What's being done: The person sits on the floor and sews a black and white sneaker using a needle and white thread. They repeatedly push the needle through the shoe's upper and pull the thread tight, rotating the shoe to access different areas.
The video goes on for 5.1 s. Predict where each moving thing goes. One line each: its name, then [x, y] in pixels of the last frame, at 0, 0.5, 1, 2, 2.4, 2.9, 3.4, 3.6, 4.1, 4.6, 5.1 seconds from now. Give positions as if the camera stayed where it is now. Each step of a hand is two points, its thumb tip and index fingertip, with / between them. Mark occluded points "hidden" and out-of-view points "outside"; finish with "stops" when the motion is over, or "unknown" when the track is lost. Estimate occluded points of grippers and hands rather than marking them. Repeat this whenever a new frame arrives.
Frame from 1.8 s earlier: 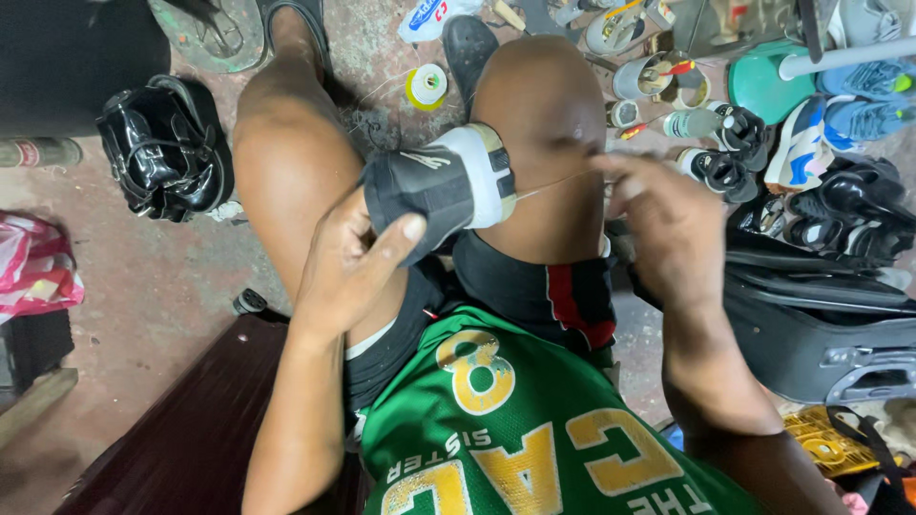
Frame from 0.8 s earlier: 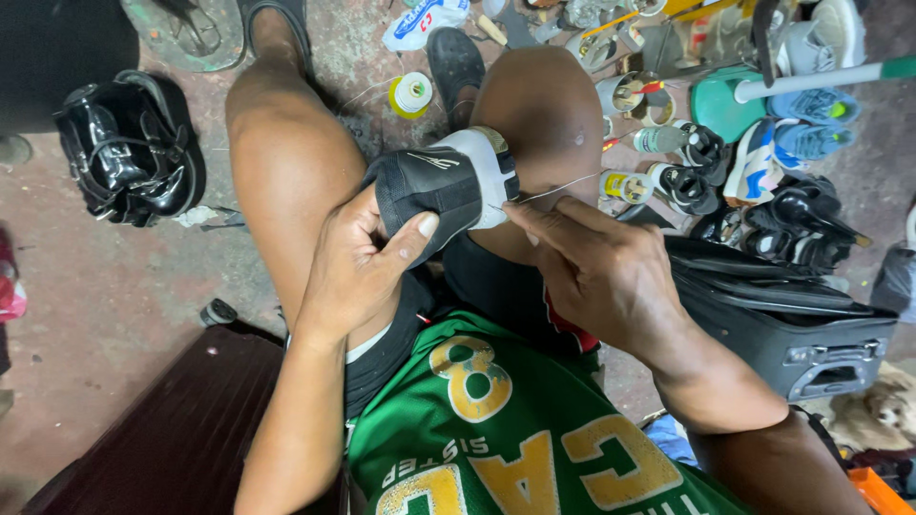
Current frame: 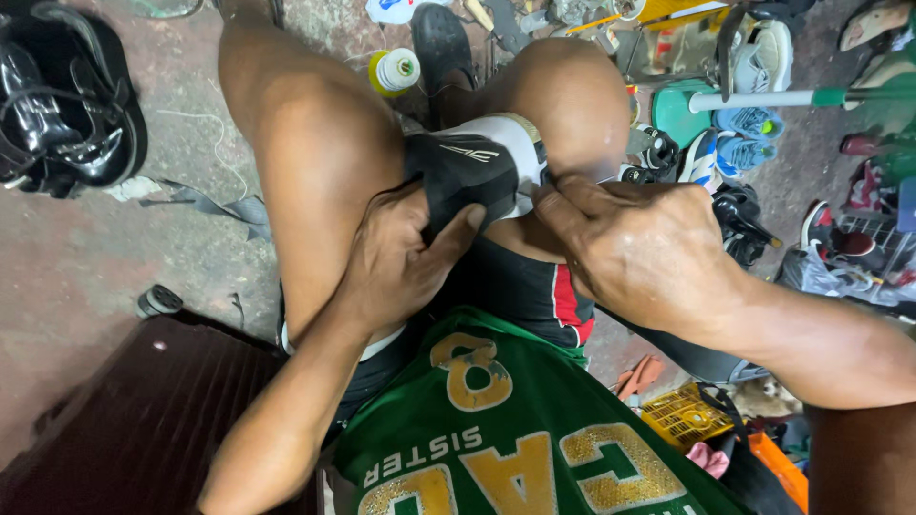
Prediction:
black and white sneaker: [472, 175] [475, 181] [516, 212] [496, 195] [484, 184] [496, 199] [503, 200] [503, 200] [557, 182] stops
brass-handled stitching needle: hidden hidden [631, 212] hidden hidden hidden hidden hidden [659, 201] [646, 207] [605, 228]
white thread: hidden hidden hidden hidden hidden hidden hidden hidden [591, 204] [596, 205] [557, 221]
left hand: [478, 211]/[484, 195] [420, 238]/[423, 222] [463, 265]/[485, 225] [498, 206]/[499, 220] [497, 199]/[496, 196] [520, 222]/[525, 208] [514, 222]/[516, 223] [502, 222]/[503, 221] [436, 258]/[437, 229] [584, 220]/[585, 209] [561, 237]/[572, 172]
right hand: [570, 242]/[546, 191] [566, 214]/[570, 196] [607, 210]/[617, 204] [586, 221]/[576, 205] [581, 211]/[573, 202] [582, 228]/[594, 201] [575, 218]/[617, 189] [595, 196]/[632, 174] [632, 208]/[664, 186] [612, 222]/[648, 202] [587, 250]/[595, 222]

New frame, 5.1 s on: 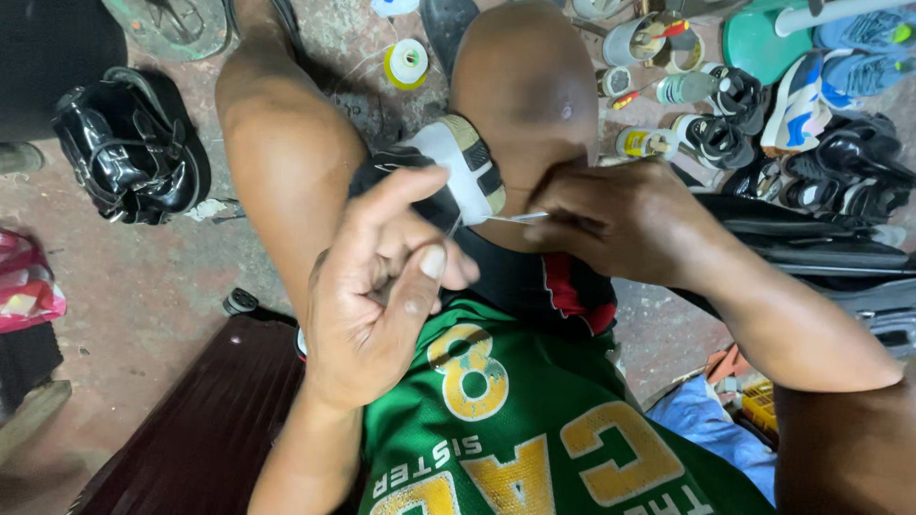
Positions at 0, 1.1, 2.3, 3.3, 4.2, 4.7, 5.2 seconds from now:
black and white sneaker: [437, 164] [401, 184] [403, 202] [432, 191] [485, 185] [480, 189] [476, 187]
brass-handled stitching needle: [551, 217] hidden [487, 205] [541, 191] [635, 194] [624, 194] [607, 205]
white thread: [465, 222] [489, 242] [466, 204] hidden [410, 243] [315, 218] [302, 228]
left hand: [441, 245]/[436, 173] [509, 273]/[424, 116] [324, 259]/[305, 305] [421, 259]/[431, 233] [321, 242]/[295, 295] [105, 218]/[111, 263] [462, 231]/[460, 215]
right hand: [532, 245]/[539, 212] [792, 82]/[770, 32] [446, 238]/[446, 165] [490, 229]/[494, 151] [564, 220]/[607, 144] [548, 225]/[596, 144] [529, 239]/[571, 145]

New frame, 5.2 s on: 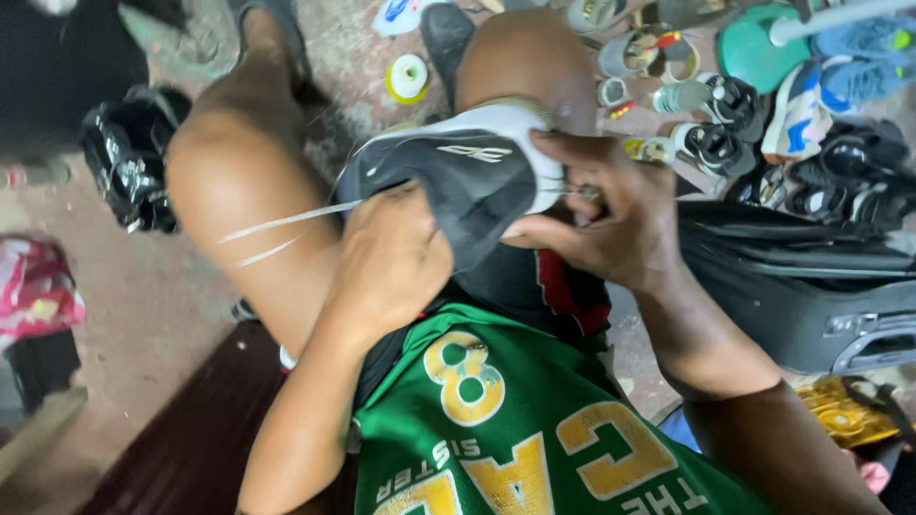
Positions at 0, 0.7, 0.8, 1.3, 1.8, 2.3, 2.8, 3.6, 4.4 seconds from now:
black and white sneaker: [458, 179] [435, 176] [430, 179] [415, 182] [400, 187] [361, 175] [394, 198] [405, 202] [394, 196]
brass-handled stitching needle: [582, 193] [563, 201] [560, 202] [505, 186] [474, 210] [305, 106] [475, 188] [534, 196] [445, 210]
white thread: [293, 219] [259, 242] [261, 240] [251, 245] [292, 224] [286, 227] [292, 234] [284, 233] [280, 240]
left hand: [447, 222]/[444, 207] [454, 212]/[442, 179] [451, 215]/[439, 180] [394, 205]/[413, 187] [415, 215]/[423, 191] [407, 188]/[409, 170] [419, 201]/[418, 175] [398, 237]/[407, 195] [362, 239]/[397, 198]
right hand: [511, 229]/[545, 136] [539, 251]/[585, 123] [508, 248]/[552, 127] [464, 226]/[497, 126] [432, 213]/[449, 220] [320, 120]/[355, 119] [423, 178]/[445, 193] [542, 134]/[514, 148] [496, 226]/[453, 196]

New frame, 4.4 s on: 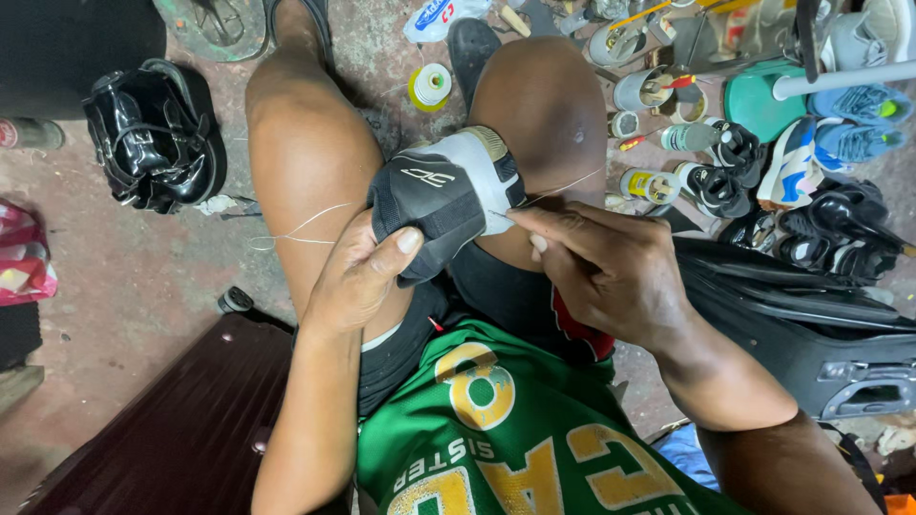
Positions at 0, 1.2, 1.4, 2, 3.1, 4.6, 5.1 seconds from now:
black and white sneaker: [445, 197] [411, 182] [414, 184] [425, 202] [420, 215] [419, 223] [439, 206]
brass-handled stitching needle: [504, 216] hidden hidden hidden [593, 193] [587, 210] [503, 220]
white thread: [308, 226] [308, 226] [308, 226] [308, 226] [273, 256] [403, 267] [298, 258]
left hand: [411, 237]/[443, 200] [428, 225]/[447, 204] [425, 226]/[444, 210] [427, 239]/[437, 232] [383, 279]/[346, 211] [363, 307]/[358, 295] [428, 236]/[439, 232]
right hand: [553, 238]/[517, 202] [533, 241]/[491, 189] [531, 231]/[498, 182] [474, 250]/[505, 213] [576, 204]/[577, 190] [567, 216]/[559, 199] [516, 228]/[520, 216]

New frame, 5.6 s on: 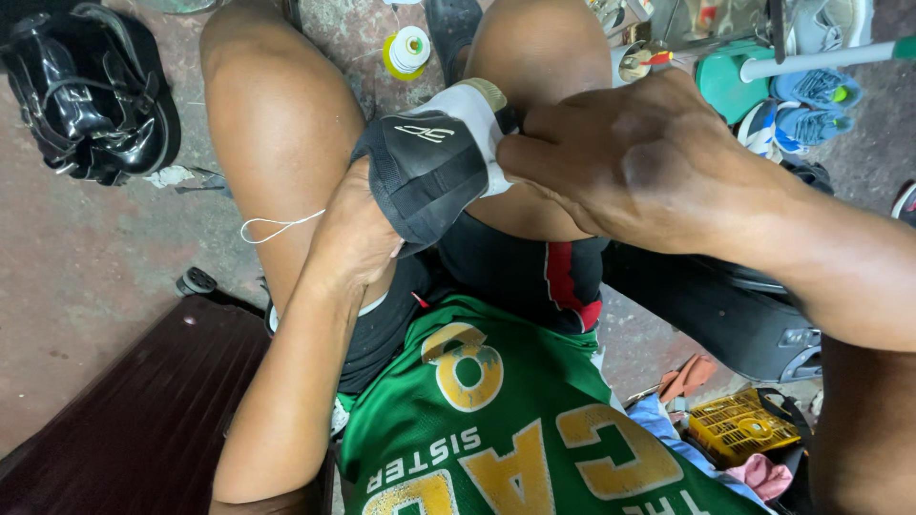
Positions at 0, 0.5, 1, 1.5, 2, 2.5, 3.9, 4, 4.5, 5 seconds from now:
black and white sneaker: [434, 160] [440, 161] [445, 154] [442, 153] [441, 152] [437, 153] [494, 134] [493, 132] [468, 123] [451, 122]
white thread: [282, 225] [290, 220] [294, 216] [290, 214] [291, 215] [291, 219] [479, 152] [487, 166] [525, 187] [562, 118]
left hand: [440, 176]/[448, 150] [460, 187]/[456, 162] [461, 177]/[472, 148] [460, 183]/[470, 166] [457, 181]/[468, 168] [447, 184]/[466, 170] [440, 155]/[432, 148] [445, 173]/[430, 138] [545, 211]/[526, 50] [542, 219]/[487, 25]
right hand: [548, 172]/[527, 160] [509, 206]/[551, 176] [529, 174]/[568, 141] [530, 161]/[578, 126] [540, 183]/[550, 151] [529, 170]/[578, 122] [519, 200]/[543, 123] [527, 196]/[551, 133] [536, 209]/[543, 181] [789, 20]/outside

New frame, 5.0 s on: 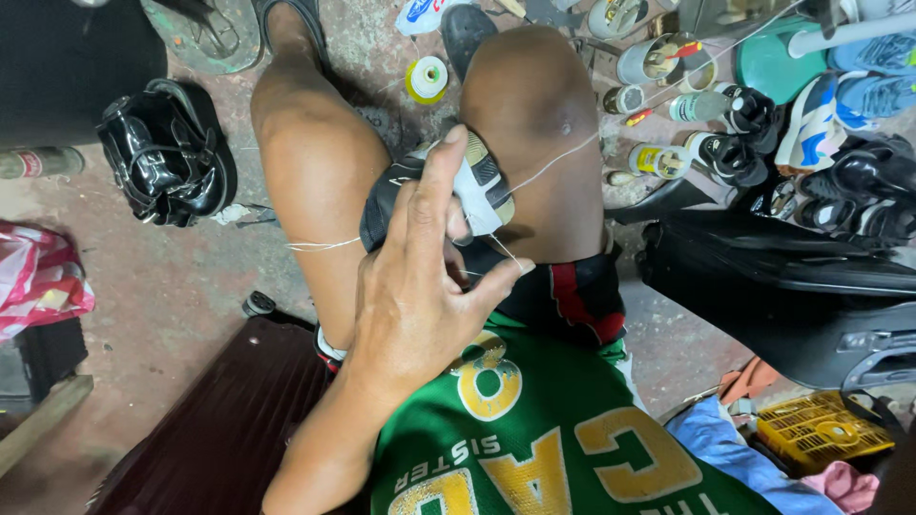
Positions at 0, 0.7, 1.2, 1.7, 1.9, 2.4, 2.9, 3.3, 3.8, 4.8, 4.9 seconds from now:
black and white sneaker: [434, 193] [460, 189] [432, 205] [435, 207] [436, 206] [432, 205] [432, 205] [432, 205] [432, 205] [421, 141] [427, 143]
brass-handled stitching needle: hidden hidden [512, 211] [516, 203] [520, 203] [528, 212] [533, 200] [484, 234] hidden hidden hidden
white thread: [537, 175] [483, 248] [558, 143] [311, 258] [315, 251] [560, 147] [366, 260] [508, 120] [542, 129] [572, 138] [570, 139]
left hand: [523, 269]/[446, 126] [446, 252]/[415, 174] [382, 265]/[356, 298] [205, 262]/[205, 317] [195, 238]/[187, 279] [390, 249]/[369, 251] [358, 268]/[343, 298] [395, 261]/[381, 251] [387, 259]/[358, 293] [410, 175]/[394, 158] [410, 180]/[401, 157]
right hand: [766, 50]/[759, 3] [557, 222]/[535, 171] [463, 256]/[466, 176] [468, 243]/[473, 173] [465, 244]/[473, 170] [503, 264]/[500, 137] [514, 240]/[532, 182] [444, 242]/[470, 243] [443, 182]/[467, 198] outside [911, 144]/[882, 160]

